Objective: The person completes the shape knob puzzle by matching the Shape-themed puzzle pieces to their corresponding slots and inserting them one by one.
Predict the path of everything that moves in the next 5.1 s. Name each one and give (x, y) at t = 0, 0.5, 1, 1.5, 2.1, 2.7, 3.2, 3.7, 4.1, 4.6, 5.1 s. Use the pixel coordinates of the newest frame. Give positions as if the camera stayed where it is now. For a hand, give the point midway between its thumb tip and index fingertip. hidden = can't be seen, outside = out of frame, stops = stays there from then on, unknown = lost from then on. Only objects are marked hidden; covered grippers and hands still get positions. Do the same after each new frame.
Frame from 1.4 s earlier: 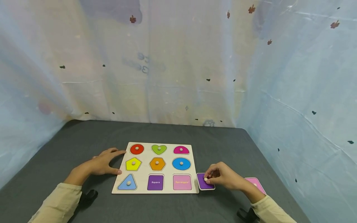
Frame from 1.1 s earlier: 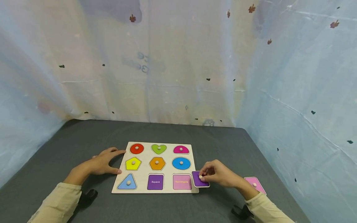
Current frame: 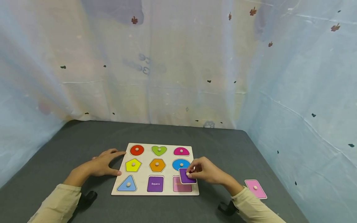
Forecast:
purple square puzzle piece: (188, 176) (183, 177) (179, 178) (173, 178) (165, 180) (158, 185) stops
right hand: (185, 176) (181, 178) (176, 179) (171, 180) (163, 181) (155, 186) (153, 186) stops

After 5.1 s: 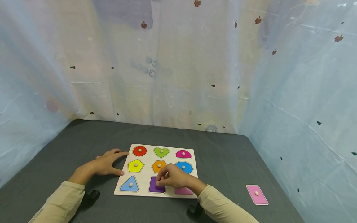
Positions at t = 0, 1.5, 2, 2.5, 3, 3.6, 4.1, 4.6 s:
right hand: (154, 186) (172, 182) (186, 180) (200, 180) (209, 181) (218, 181) (227, 181) (236, 182)

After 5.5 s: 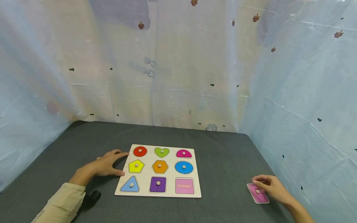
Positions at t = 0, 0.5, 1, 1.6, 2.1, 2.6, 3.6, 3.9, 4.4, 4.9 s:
pink rectangle puzzle piece: (258, 193) (258, 194) (257, 193) (256, 191) (250, 187) (245, 184) (231, 178) (226, 178) (221, 176) (216, 176)
right hand: (252, 183) (256, 191) (257, 194) (254, 190) (248, 187) (242, 184) (228, 178) (223, 177) (218, 176) (213, 175)

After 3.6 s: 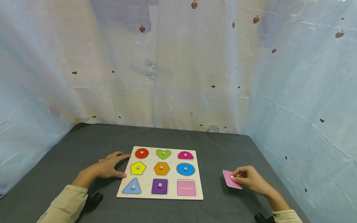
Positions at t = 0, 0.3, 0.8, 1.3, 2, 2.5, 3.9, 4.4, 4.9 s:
pink rectangle puzzle piece: (232, 180) (228, 179) (222, 177) (218, 177) (210, 176) (204, 177) (192, 183) (189, 185) (188, 185)
right hand: (230, 179) (225, 179) (219, 178) (215, 177) (207, 176) (201, 178) (188, 183) (185, 185) (185, 186)

